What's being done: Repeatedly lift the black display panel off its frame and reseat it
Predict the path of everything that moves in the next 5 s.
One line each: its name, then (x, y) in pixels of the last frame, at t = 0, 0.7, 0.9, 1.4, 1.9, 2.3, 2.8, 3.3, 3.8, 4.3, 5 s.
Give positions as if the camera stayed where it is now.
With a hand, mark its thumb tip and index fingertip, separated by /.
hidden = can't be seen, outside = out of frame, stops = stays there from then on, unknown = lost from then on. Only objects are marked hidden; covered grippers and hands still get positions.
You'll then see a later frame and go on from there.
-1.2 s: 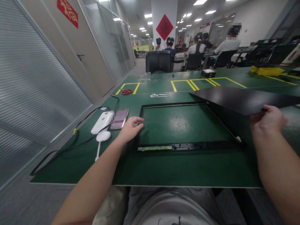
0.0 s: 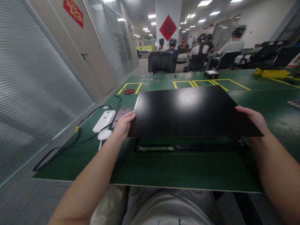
black display panel: (187, 112) (185, 105) (185, 105) (185, 104) (186, 106) (187, 113) (187, 113) (187, 115) (186, 116) stops
left hand: (137, 116)/(138, 111) (136, 113)/(134, 108) (137, 114)/(135, 108) (139, 115)/(136, 109) (141, 118)/(140, 111) (144, 120)/(143, 114) (145, 122)/(145, 116) (145, 122)/(144, 117) stops
right hand: (233, 109)/(228, 106) (232, 113)/(230, 107) (231, 113)/(230, 107) (230, 113)/(229, 107) (230, 113)/(228, 105) (233, 107)/(225, 108) (233, 108)/(224, 108) (231, 109)/(220, 109) (229, 110)/(219, 110) (228, 111)/(219, 110) (227, 111)/(219, 111)

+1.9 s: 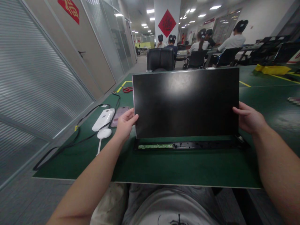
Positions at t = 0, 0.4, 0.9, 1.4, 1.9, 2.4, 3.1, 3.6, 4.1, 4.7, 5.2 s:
black display panel: (186, 103) (186, 111) (187, 111) (186, 112) (186, 114) stops
left hand: (140, 116)/(139, 109) (143, 119)/(142, 112) (144, 120)/(144, 114) (145, 120)/(144, 115) (145, 121)/(144, 116) (146, 121)/(145, 116) (146, 121)/(145, 116) (145, 121)/(145, 116) (144, 121)/(142, 111) stops
right hand: (230, 110)/(228, 102) (233, 104)/(225, 105) (233, 105)/(224, 105) (231, 106)/(220, 106) (229, 107)/(219, 107) (228, 108)/(219, 107) (227, 108)/(219, 108) (227, 108)/(220, 108) (228, 107)/(221, 108) unknown

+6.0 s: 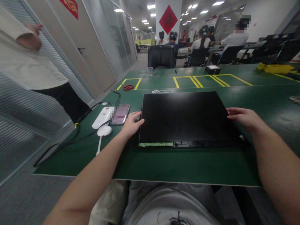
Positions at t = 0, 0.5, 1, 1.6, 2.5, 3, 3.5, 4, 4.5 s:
left hand: (143, 120)/(143, 113) (143, 121)/(143, 114) (144, 122)/(145, 117) (145, 122)/(145, 117) (145, 122)/(144, 117) (144, 122)/(144, 117) (144, 122)/(143, 117) (149, 126)/(147, 117) (156, 141)/(159, 133)
right hand: (226, 118)/(225, 111) (226, 118)/(223, 111) (224, 120)/(221, 113) (226, 119)/(221, 113) (225, 120)/(221, 113) (224, 119)/(221, 114) (222, 117)/(219, 114) (225, 116)/(223, 114) (221, 117)/(219, 113)

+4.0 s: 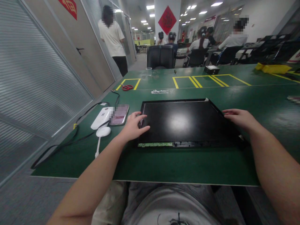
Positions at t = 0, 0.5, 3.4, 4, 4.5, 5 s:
black display panel: (183, 121) (183, 121) (180, 118) (180, 117) (180, 116) (181, 112)
left hand: (148, 127)/(146, 117) (156, 141)/(159, 133) (142, 117)/(141, 111) (140, 117)/(141, 110) (141, 116)/(142, 105) (139, 116)/(140, 103)

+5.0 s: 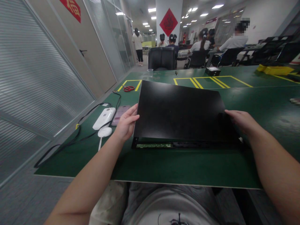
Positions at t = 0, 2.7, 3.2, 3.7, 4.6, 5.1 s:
black display panel: (182, 113) hidden (246, 102) (246, 102) (204, 106) (189, 111)
left hand: (140, 117)/(141, 104) (144, 126)/(145, 120) (138, 125)/(144, 120) (138, 124)/(144, 119) (137, 112)/(139, 112) (136, 114)/(138, 110)

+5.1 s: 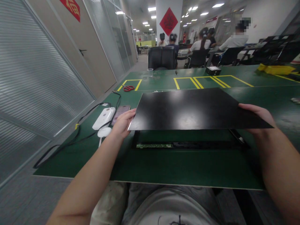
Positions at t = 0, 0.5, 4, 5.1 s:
black display panel: (190, 111) (177, 115) (179, 117) (181, 118)
left hand: (136, 114)/(138, 110) (132, 113)/(134, 109) (138, 117)/(137, 113) (141, 119)/(140, 115)

